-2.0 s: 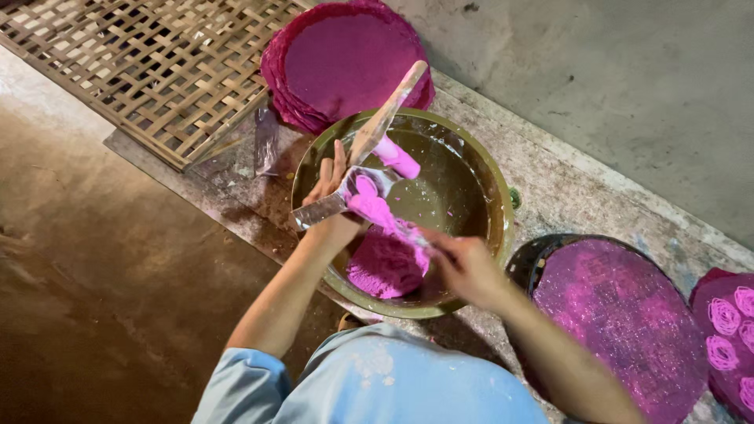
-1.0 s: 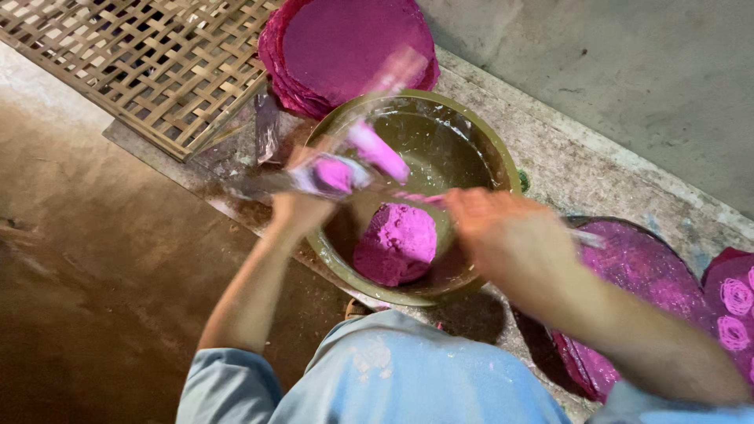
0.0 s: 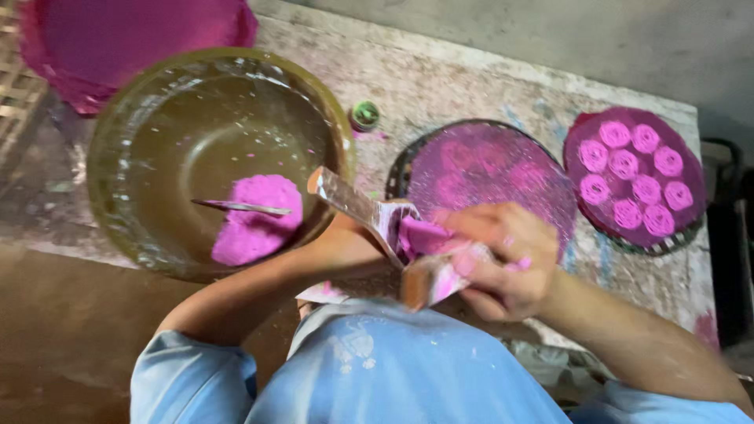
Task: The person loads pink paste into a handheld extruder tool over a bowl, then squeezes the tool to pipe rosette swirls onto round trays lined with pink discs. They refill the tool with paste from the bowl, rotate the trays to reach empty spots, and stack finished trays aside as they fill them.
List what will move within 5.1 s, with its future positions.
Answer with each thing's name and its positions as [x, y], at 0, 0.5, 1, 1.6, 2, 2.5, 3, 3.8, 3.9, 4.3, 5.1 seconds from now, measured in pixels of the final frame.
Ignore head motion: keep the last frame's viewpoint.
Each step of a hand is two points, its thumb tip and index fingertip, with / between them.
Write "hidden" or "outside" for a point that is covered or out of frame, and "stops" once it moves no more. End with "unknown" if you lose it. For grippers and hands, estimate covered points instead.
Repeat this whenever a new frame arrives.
wooden extruder barrel half with handles: [395, 230] [482, 201] [506, 233] [480, 203] [492, 200] [482, 196] [476, 189] [467, 172] [469, 162] [461, 162] [483, 137]
wooden extruder plunger half with handles: [454, 261] [539, 175] [547, 211] [513, 186] [523, 181] [514, 183] [508, 167] [487, 149] [490, 140] [484, 145] [505, 116]
left hand: [416, 256]/[416, 244] [491, 234]/[502, 184] [454, 156]/[476, 143] [425, 124]/[440, 124] [441, 115]/[459, 115] [460, 183]/[456, 171] [401, 99]/[440, 94] [391, 91]/[412, 98] [397, 84]/[418, 88] [428, 126]/[445, 125] [415, 45]/[440, 61]
right hand: [460, 273]/[461, 246] [593, 232]/[525, 221] [589, 251]/[545, 267] [547, 219]/[533, 257] [556, 215]/[546, 248] [548, 216]/[533, 225] [541, 187]/[517, 226] [518, 171]/[519, 204] [522, 162]/[524, 189] [517, 164]/[510, 183] [531, 134]/[526, 169]

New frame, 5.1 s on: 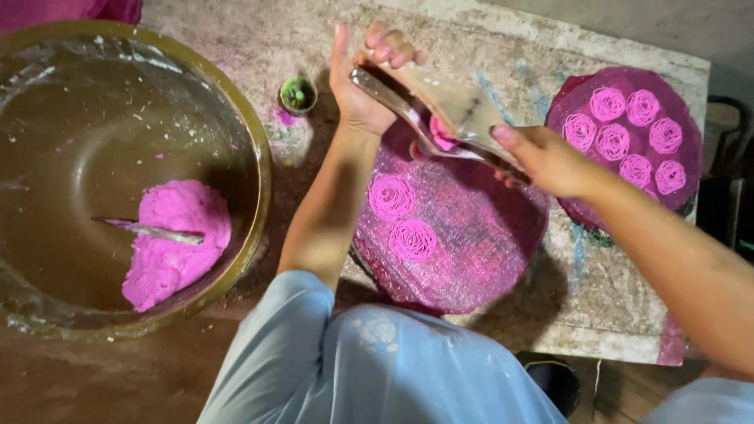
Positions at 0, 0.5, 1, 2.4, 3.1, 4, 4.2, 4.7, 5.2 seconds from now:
wooden extruder barrel half with handles: [432, 138] [423, 129] [444, 122] [477, 109] [497, 104] [238, 388] [153, 351] [11, 253] outside
wooden extruder plunger half with handles: [459, 111] [447, 103] [471, 100] [502, 89] [520, 90] outside outside outside outside
thin paste spatula: [150, 231] [150, 231] [150, 231] [150, 231] [150, 231] [150, 231] [150, 231] [150, 231] [162, 208]
left hand: [330, 17]/[366, 42] [324, 8]/[362, 35] [402, 45]/[433, 57] outside/[439, 17] [484, 43]/[506, 95] [241, 415]/[273, 371] [126, 378]/[153, 333] [69, 278]/[88, 246] [12, 245]/outside
right hand: [494, 130]/[491, 167] [485, 124]/[484, 157] [506, 123]/[497, 142] [538, 111]/[531, 127] [552, 113]/[552, 139] outside/[363, 373] outside/[305, 406] [113, 212]/[4, 178] [163, 210]/[172, 199]

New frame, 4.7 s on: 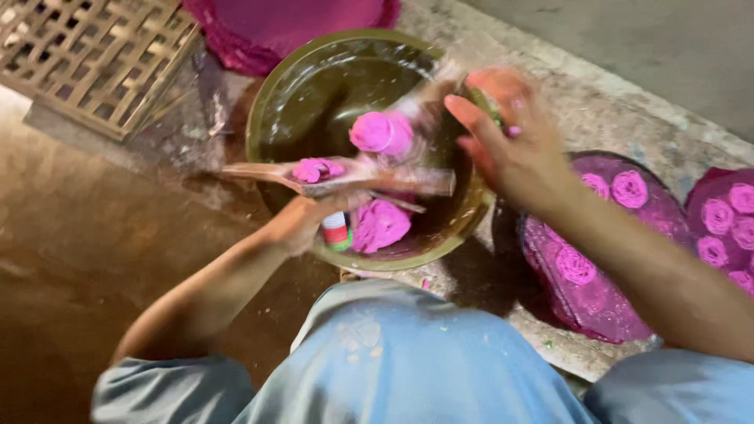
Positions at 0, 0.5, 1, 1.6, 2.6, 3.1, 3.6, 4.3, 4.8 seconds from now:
wooden extruder barrel half with handles: [324, 175] [283, 186] [286, 184] [343, 200] [330, 151] [355, 173] [337, 170] [436, 207] [557, 311]
wooden extruder plunger half with handles: [418, 112] [294, 94] [295, 99] [394, 128] [324, 56] [389, 106] [376, 110] [551, 132] [635, 366]
thin paste spatula: [398, 203] [366, 181] [381, 218] [449, 193] [388, 149] [394, 169] [370, 172] [374, 197] [374, 197]
left hand: [354, 206]/[369, 187] [313, 171]/[276, 132] [314, 171]/[280, 135] [362, 197]/[351, 139] [341, 145]/[326, 113] [363, 161]/[344, 114] [350, 176]/[348, 125] [450, 246]/[469, 220] [569, 333]/[573, 298]
right hand: [477, 159]/[459, 115] [389, 181]/[389, 175] [402, 228]/[390, 218] [473, 197]/[459, 194] [419, 179]/[405, 147] [404, 183]/[418, 182] [387, 178]/[390, 169] [601, 139]/[522, 100] [626, 381]/[652, 381]

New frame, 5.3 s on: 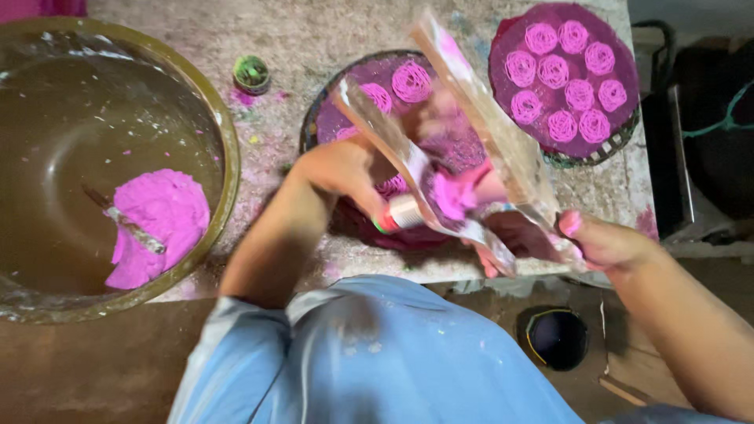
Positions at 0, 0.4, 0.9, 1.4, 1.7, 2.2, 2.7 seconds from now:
wooden extruder barrel half with handles: [434, 198] [457, 198] [448, 184] [460, 179] [454, 178] [444, 180] [407, 137]
wooden extruder plunger half with handles: [501, 147] [495, 173] [482, 159] [493, 161] [487, 161] [481, 154] [434, 113]
left hand: [389, 218]/[455, 101] [395, 100]/[417, 94] [389, 83]/[406, 90] [427, 98]/[446, 101] [424, 138]/[446, 158] [360, 100]/[413, 91] [320, 34]/[349, 49]
right hand: [559, 219]/[475, 231] [538, 207]/[508, 241] [523, 200]/[507, 236] [532, 197]/[522, 226] [528, 198]/[513, 212] [524, 192]/[496, 219] [472, 137]/[471, 173]

